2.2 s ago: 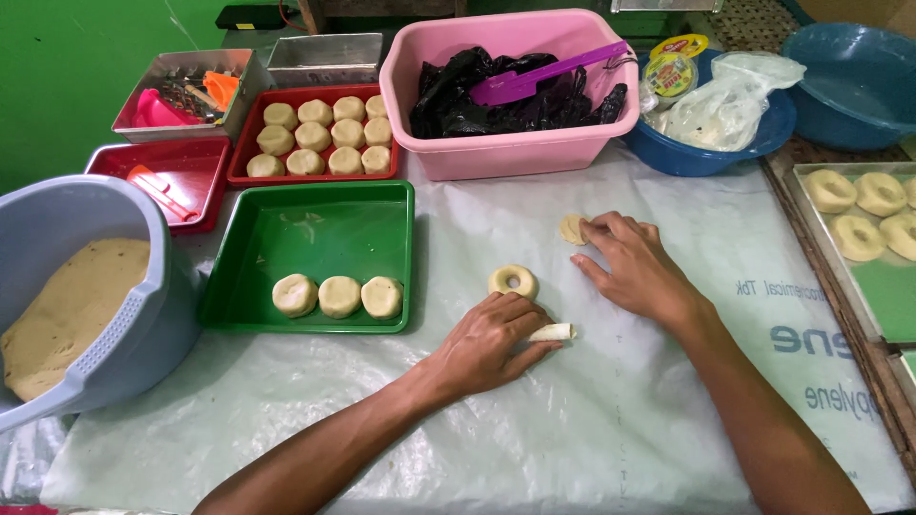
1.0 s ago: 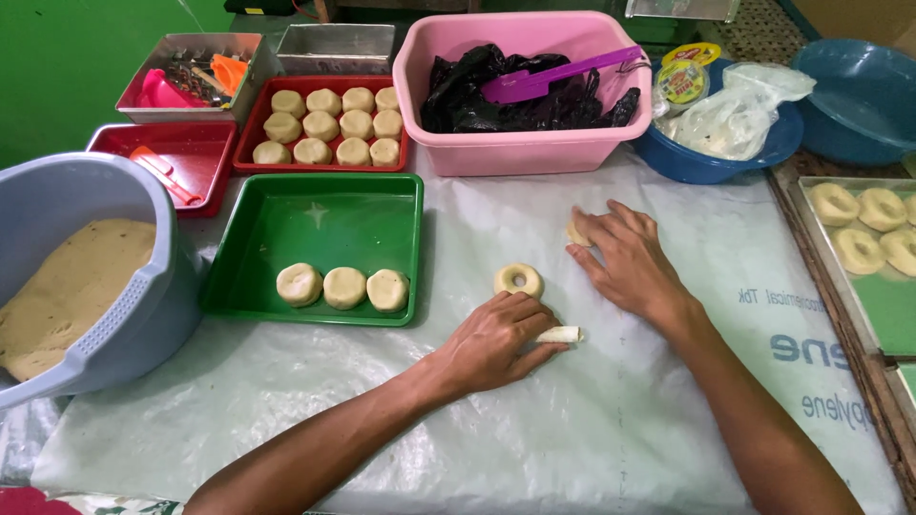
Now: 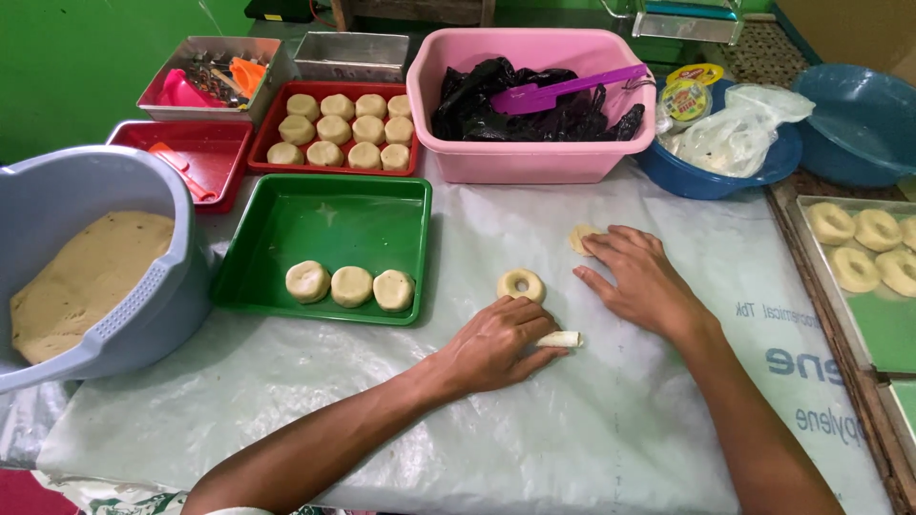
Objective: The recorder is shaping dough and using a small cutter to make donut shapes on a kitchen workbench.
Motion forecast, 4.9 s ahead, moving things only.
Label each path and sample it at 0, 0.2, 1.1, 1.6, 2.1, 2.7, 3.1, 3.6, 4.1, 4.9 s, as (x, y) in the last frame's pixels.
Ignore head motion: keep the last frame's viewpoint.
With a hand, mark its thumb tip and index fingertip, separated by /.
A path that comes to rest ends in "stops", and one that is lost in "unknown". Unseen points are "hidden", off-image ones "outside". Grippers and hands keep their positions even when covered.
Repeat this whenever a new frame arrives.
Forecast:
small white tube cutter: (554, 339) (555, 339) (553, 339) (555, 341) (554, 344) (557, 354) stops
left hand: (562, 350)/(554, 336) (563, 351)/(554, 335) (562, 350)/(556, 334) (561, 350)/(556, 336) (562, 353)/(556, 338) (560, 361)/(553, 348) (560, 368)/(553, 349) (560, 368)/(555, 350) (563, 369)/(557, 350) (567, 370)/(559, 349)
right hand: (579, 271)/(581, 243) (582, 272)/(579, 250) (595, 283)/(585, 267) (608, 270)/(598, 260) (605, 274)/(592, 262) (597, 280)/(594, 269) (604, 272)/(596, 260) (598, 266)/(595, 253) (597, 261)/(593, 248) (608, 245)/(599, 223)

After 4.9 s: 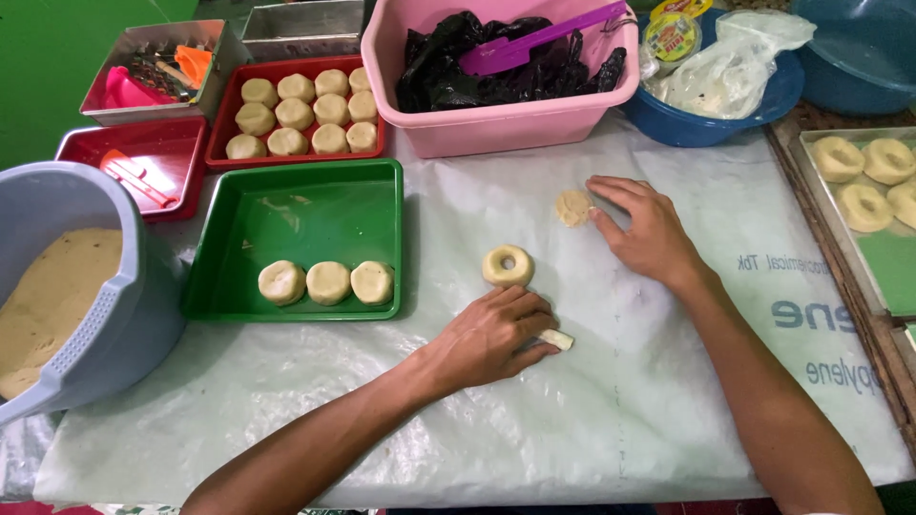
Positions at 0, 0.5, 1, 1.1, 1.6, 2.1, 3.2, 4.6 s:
left hand: (558, 349)/(548, 328) (556, 349)/(545, 329) (556, 351)/(546, 329) (558, 352)/(548, 329) (497, 263)/(499, 257) (509, 278)/(499, 253) (509, 284)/(491, 245) (519, 288)/(495, 244)
right hand: (594, 214)/(583, 191) (573, 219)/(563, 199) (566, 222)/(561, 200) (568, 222)/(563, 199) (556, 241)/(555, 235) (523, 272)/(516, 249) (526, 264)/(512, 247) (589, 201)/(591, 190)

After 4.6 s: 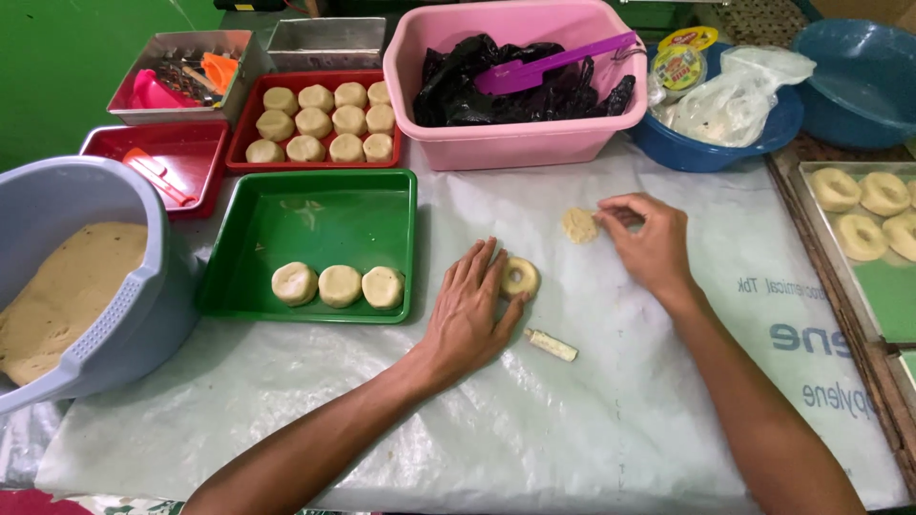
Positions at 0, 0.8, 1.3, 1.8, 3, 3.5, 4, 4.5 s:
left hand: (526, 298)/(503, 254) (524, 302)/(504, 254) (524, 303)/(504, 250) (526, 302)/(505, 250) (526, 303)/(504, 250) (526, 302)/(504, 249) (526, 301)/(503, 251) (513, 282)/(492, 259)
right hand: (597, 215)/(599, 205) (598, 239)/(572, 216) (605, 243)/(582, 217) (611, 230)/(605, 244) (612, 232)/(613, 240) (613, 234)/(620, 253) (603, 242)/(597, 247) (548, 264)/(541, 255)

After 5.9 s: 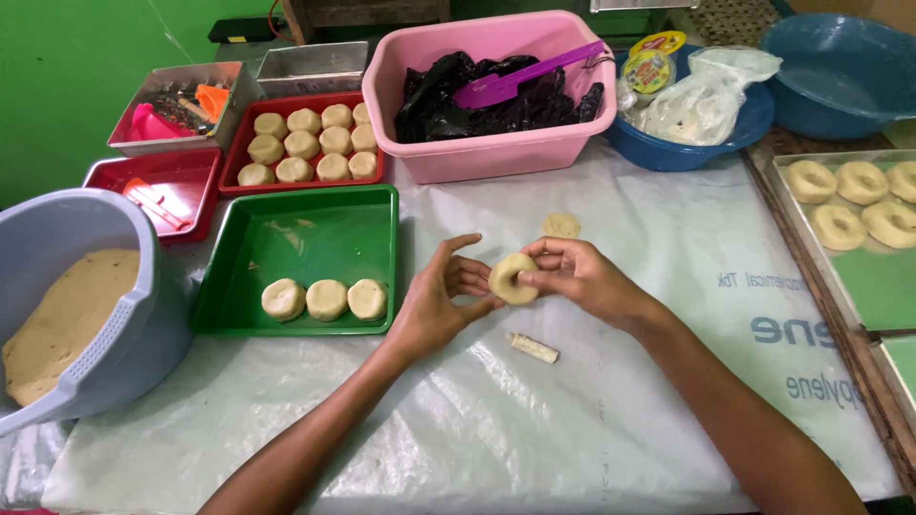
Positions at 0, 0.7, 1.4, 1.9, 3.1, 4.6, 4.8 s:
ring-shaped dough donut: (515, 279) (819, 200) (865, 289) (872, 290) hidden hidden hidden
small white tube cutter: (534, 348) (534, 348) hidden hidden (528, 373) hidden hidden
thick round dough piece: (283, 299) (283, 299) (283, 299) (283, 299) (283, 299) (267, 322) (270, 321)
left hand: (498, 307)/(478, 235) (718, 318)/(721, 270) (836, 353)/(840, 306) (826, 357)/(831, 308) (509, 372)/(514, 342) (433, 315)/(423, 253) (433, 316)/(423, 254)
right hand: (525, 276)/(518, 262) (847, 197)/(823, 179) (877, 271)/(872, 273) (887, 279)/(875, 275) (601, 259)/(589, 245) (265, 339)/(263, 312) (262, 333)/(265, 310)

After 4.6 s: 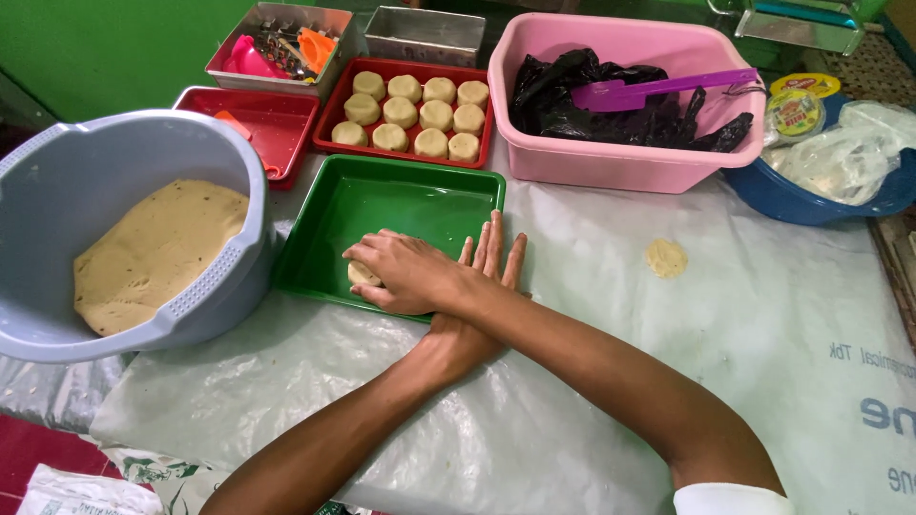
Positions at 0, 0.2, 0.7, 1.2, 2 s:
thick round dough piece: (364, 273) (365, 273) (368, 279) (369, 288) (445, 227)
left hand: (530, 302)/(534, 238) (531, 303)/(536, 239) (533, 299)/(534, 236) (541, 279)/(540, 217) (515, 296)/(513, 266)
right hand: (358, 290)/(357, 263) (355, 283)/(357, 261) (358, 287)/(362, 272) (369, 297)/(370, 283) (458, 227)/(443, 197)

